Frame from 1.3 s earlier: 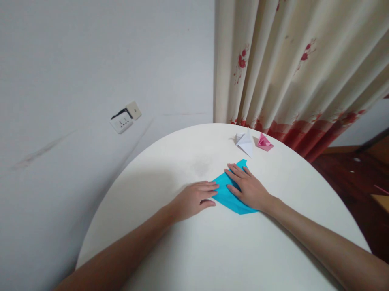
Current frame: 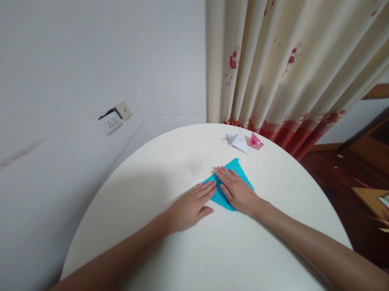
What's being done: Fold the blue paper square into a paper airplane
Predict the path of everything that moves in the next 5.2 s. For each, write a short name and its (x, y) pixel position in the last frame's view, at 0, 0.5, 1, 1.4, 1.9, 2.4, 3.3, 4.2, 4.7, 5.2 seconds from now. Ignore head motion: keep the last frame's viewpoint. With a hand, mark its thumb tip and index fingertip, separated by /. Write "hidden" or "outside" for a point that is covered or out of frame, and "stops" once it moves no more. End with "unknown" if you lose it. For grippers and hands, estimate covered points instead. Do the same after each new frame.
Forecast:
left hand: (213, 211)/(219, 190) (213, 211)/(220, 190) (213, 211)/(220, 190) (213, 211)/(220, 190) (204, 188)/(208, 185) (201, 189)/(204, 190) (205, 205)/(212, 193) (206, 200)/(212, 192) stops
right hand: (222, 184)/(216, 171) (233, 172)/(235, 161) (224, 182)/(223, 167) (228, 178)/(225, 161) unknown

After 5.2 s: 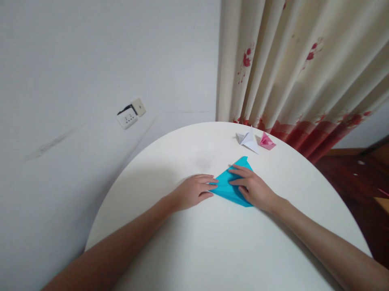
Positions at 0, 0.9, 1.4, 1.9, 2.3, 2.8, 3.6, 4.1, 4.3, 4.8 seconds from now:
blue paper sheet: (232, 184) (234, 180) (236, 176) (235, 178) (239, 177) (238, 175) (235, 176) stops
right hand: (240, 186)/(228, 186) (231, 203)/(223, 191) (235, 184)/(229, 181) (234, 181)/(230, 174) (227, 187)/(220, 175) (225, 184)/(221, 172) (225, 187)/(218, 176) (225, 188)/(219, 175) (225, 188)/(218, 175) (224, 187)/(221, 172)

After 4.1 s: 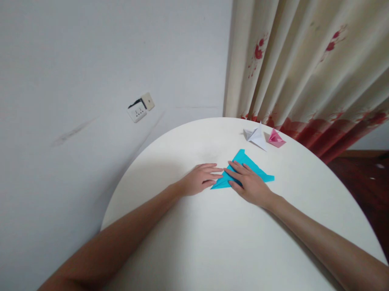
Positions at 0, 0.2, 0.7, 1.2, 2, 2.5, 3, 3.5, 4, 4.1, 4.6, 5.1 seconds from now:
blue paper sheet: (241, 171) (241, 172) (241, 170) (241, 170) (242, 168) (243, 168) (243, 167) (240, 170) (253, 180) (249, 182) (246, 178) (250, 176)
left hand: (217, 183)/(225, 178) (217, 185)/(226, 178) (221, 188)/(230, 182) (223, 196)/(229, 182) (226, 202)/(227, 181) (221, 210)/(222, 184) (224, 199)/(223, 176) (226, 206)/(225, 180) (228, 219)/(233, 188) (228, 219)/(232, 188) (227, 211)/(231, 184) (215, 198)/(210, 174)
right hand: (230, 182)/(224, 170) (230, 182)/(224, 170) (230, 182)/(227, 167) (247, 166)/(246, 153) (250, 171)/(266, 157) (230, 183)/(227, 166) (230, 183)/(228, 166) (246, 166)/(250, 154) (233, 180)/(231, 164) (239, 174)/(238, 159) (245, 170)/(241, 157) (232, 182)/(228, 167)

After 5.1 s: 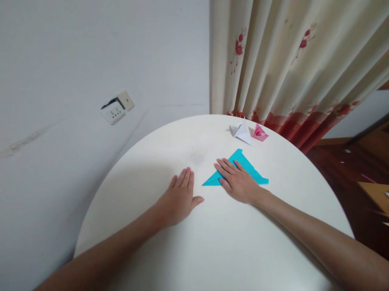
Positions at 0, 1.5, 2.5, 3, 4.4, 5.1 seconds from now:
blue paper sheet: (236, 171) (237, 171) (228, 216) (228, 216) (232, 218) (238, 215)
left hand: (203, 197)/(197, 174) (200, 178)/(209, 180) (215, 197)/(223, 185) (215, 201)/(224, 189) (217, 203)/(222, 189) (213, 193)/(221, 176)
right hand: (219, 179)/(215, 165) (223, 184)/(212, 178) (224, 185)/(222, 184) (229, 180)/(222, 177) (221, 185)/(218, 182) (218, 197)/(216, 190)

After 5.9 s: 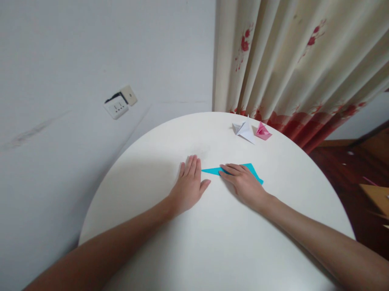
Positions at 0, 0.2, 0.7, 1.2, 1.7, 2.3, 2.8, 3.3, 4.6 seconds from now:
blue paper sheet: (237, 173) (235, 170) (234, 169) (227, 167) (225, 168) (225, 165) (222, 168) (223, 168) (226, 165)
left hand: (210, 180)/(203, 160) (217, 191)/(216, 168) (218, 194)/(214, 170) (215, 190)/(212, 169) (220, 200)/(218, 174) (221, 198)/(217, 172) (210, 212)/(198, 177) (210, 191)/(203, 172) (218, 196)/(216, 172)
right hand: (233, 180)/(218, 174) (229, 182)/(215, 174) (216, 185)/(218, 165) (215, 185)/(217, 164) (217, 183)/(223, 163) (213, 186)/(216, 167) (212, 188)/(217, 167) (214, 188)/(219, 167) (222, 178)/(233, 160)

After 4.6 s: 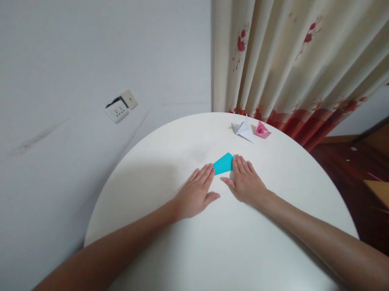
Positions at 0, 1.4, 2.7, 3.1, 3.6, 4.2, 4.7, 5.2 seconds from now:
right hand: (222, 178)/(233, 159) (222, 175)/(223, 158) (217, 182)/(219, 163) (225, 173)/(234, 155) (214, 189)/(216, 166) unknown

